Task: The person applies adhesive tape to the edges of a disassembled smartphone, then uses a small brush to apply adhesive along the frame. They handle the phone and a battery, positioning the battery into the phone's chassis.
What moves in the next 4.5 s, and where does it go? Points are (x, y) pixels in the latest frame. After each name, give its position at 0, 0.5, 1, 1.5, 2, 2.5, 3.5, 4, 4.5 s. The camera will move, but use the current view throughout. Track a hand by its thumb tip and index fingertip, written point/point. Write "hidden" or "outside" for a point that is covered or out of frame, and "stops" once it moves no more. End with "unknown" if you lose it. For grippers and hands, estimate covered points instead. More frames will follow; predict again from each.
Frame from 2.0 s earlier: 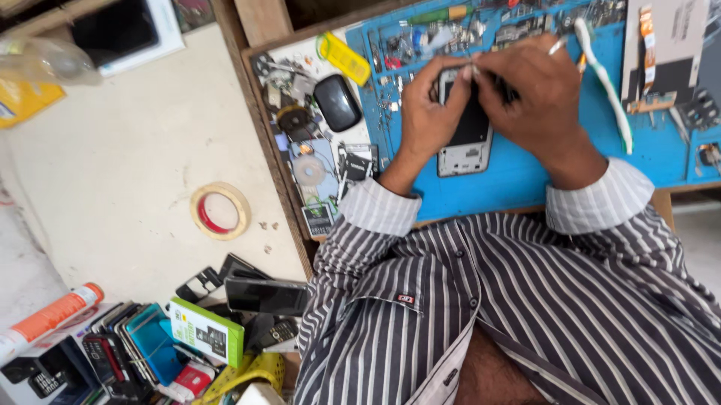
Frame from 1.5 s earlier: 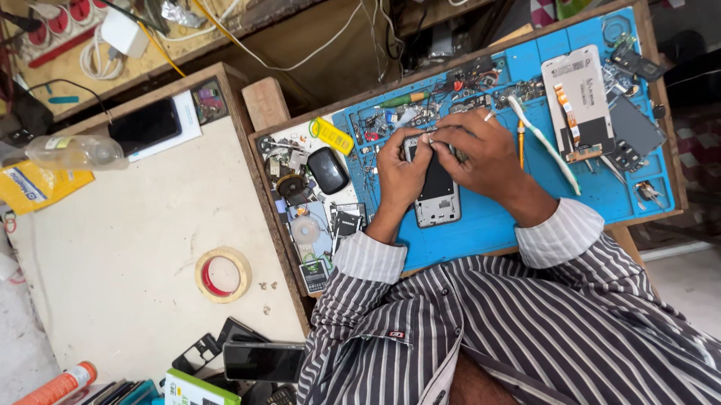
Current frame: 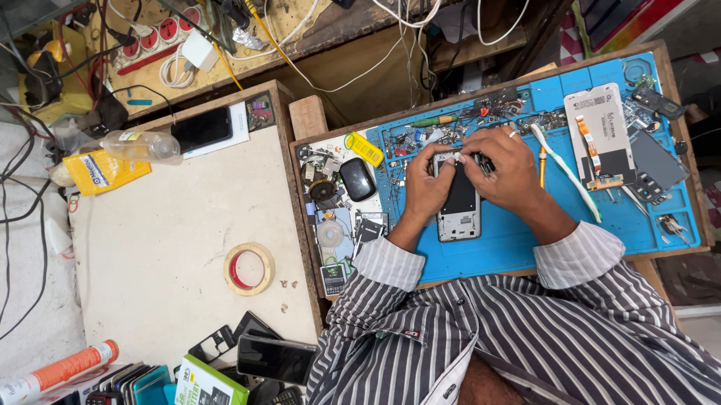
small white wad: (456, 155) (460, 157) (458, 154) (463, 155) (463, 158) (464, 162) (473, 165) hidden hidden
left hand: (452, 158)/(453, 153) (453, 160)/(453, 152) (454, 160)/(454, 152) (456, 160)/(457, 151) (455, 168)/(453, 158) (461, 171)/(459, 157) stops
right hand: (463, 157)/(467, 149) (466, 160)/(471, 154) (463, 156)/(467, 151) (467, 158)/(474, 153) (472, 160)/(473, 159) (473, 163)/(471, 162) (484, 171)/(488, 169) (481, 167)/(492, 169) (484, 167)/(473, 162)

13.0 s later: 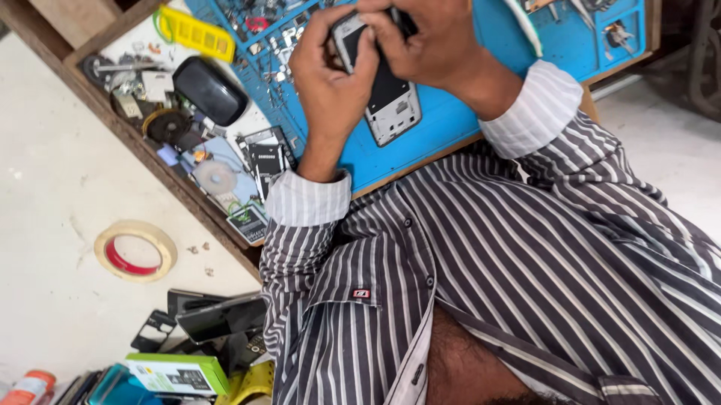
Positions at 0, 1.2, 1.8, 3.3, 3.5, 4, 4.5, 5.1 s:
disassembled smartphone chassis: (377, 79) (379, 81) (375, 76) (369, 66) (368, 68) (375, 73) (381, 74) (383, 76)
left hand: (370, 34)/(356, 12) (370, 34)/(357, 11) (363, 32)/(351, 7) (355, 30)/(336, 3) (355, 32)/(337, 4) (363, 35)/(347, 8) (373, 34)/(357, 2) (375, 38)/(356, 2)
right hand: (377, 11)/(373, 7) (367, 13)/(375, 2) outside (415, 5)/outside (411, 4)/outside (401, 9)/(402, 6) (379, 21)/(378, 9) (378, 18)/(376, 13)

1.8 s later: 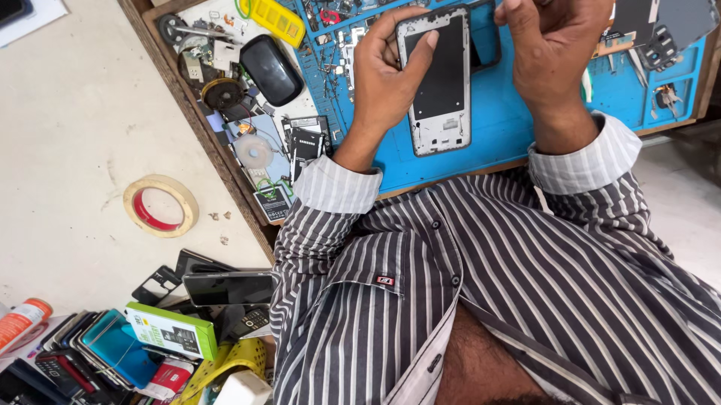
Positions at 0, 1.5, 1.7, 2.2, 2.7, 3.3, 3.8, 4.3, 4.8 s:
left hand: (434, 38)/(428, 14) (428, 35)/(417, 7) (428, 36)/(418, 8) (435, 40)/(426, 13) (444, 41)/(436, 9) (444, 46)/(435, 9) stops
right hand: outside (492, 20)/(485, 5) (488, 19)/(484, 5) (477, 22)/(478, 19) (457, 27)/(460, 16) (457, 25)/(458, 19) (458, 31)/(459, 25) (462, 25)/(458, 25) (461, 30)/(452, 23)

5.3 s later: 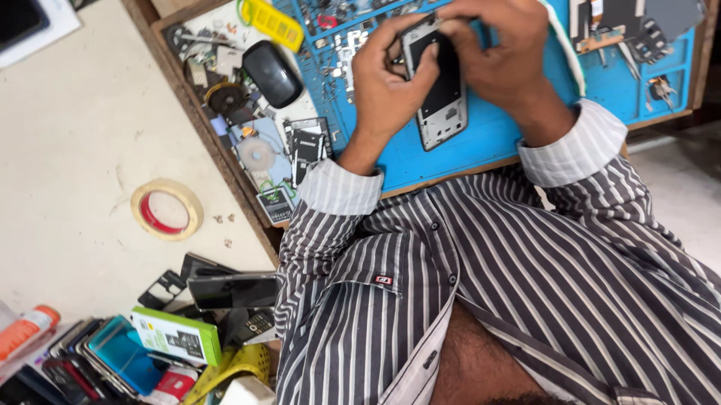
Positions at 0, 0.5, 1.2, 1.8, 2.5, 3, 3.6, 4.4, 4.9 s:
disassembled smartphone chassis: (436, 82) (429, 75) (434, 77) (433, 77) (430, 78) (428, 73) (421, 71) (417, 73) (425, 53)
left hand: (434, 46)/(425, 15) (419, 39)/(409, 7) (425, 45)/(416, 14) (427, 46)/(417, 13) (424, 43)/(413, 11) (416, 38)/(405, 7) (406, 34)/(395, 4) (406, 36)/(394, 4) (405, 19)/outside
right hand: (447, 22)/(449, 13) (481, 11)/outside (491, 11)/(496, 9) (499, 5)/(500, 7) (531, 9)/(518, 15) (528, 44)/(531, 56) (520, 110)/(507, 106) (523, 33)/(506, 14) (446, 79)/(443, 59)

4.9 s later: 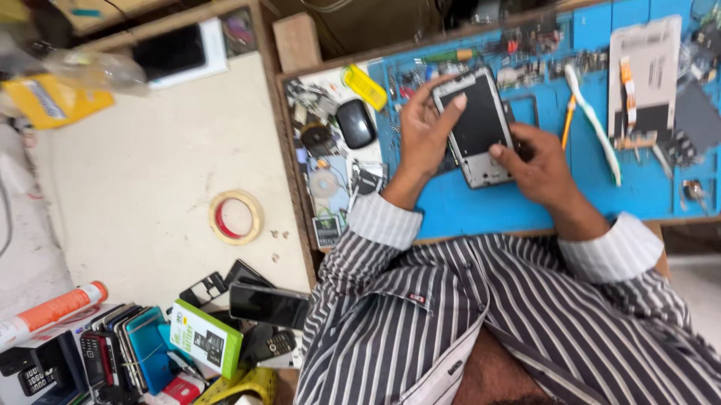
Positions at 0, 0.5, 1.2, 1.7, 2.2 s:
disassembled smartphone chassis: (475, 127) (433, 118) (434, 127) (435, 127) (440, 134)
left hand: (463, 100)/(456, 75) (441, 108)/(431, 63) (390, 109)/(435, 104) (398, 110)/(440, 109) (396, 119)/(441, 110)
right hand: (491, 150)/(489, 135) (444, 164)/(448, 126) (448, 175)/(448, 152) (448, 170)/(446, 146) (479, 155)/(491, 129)

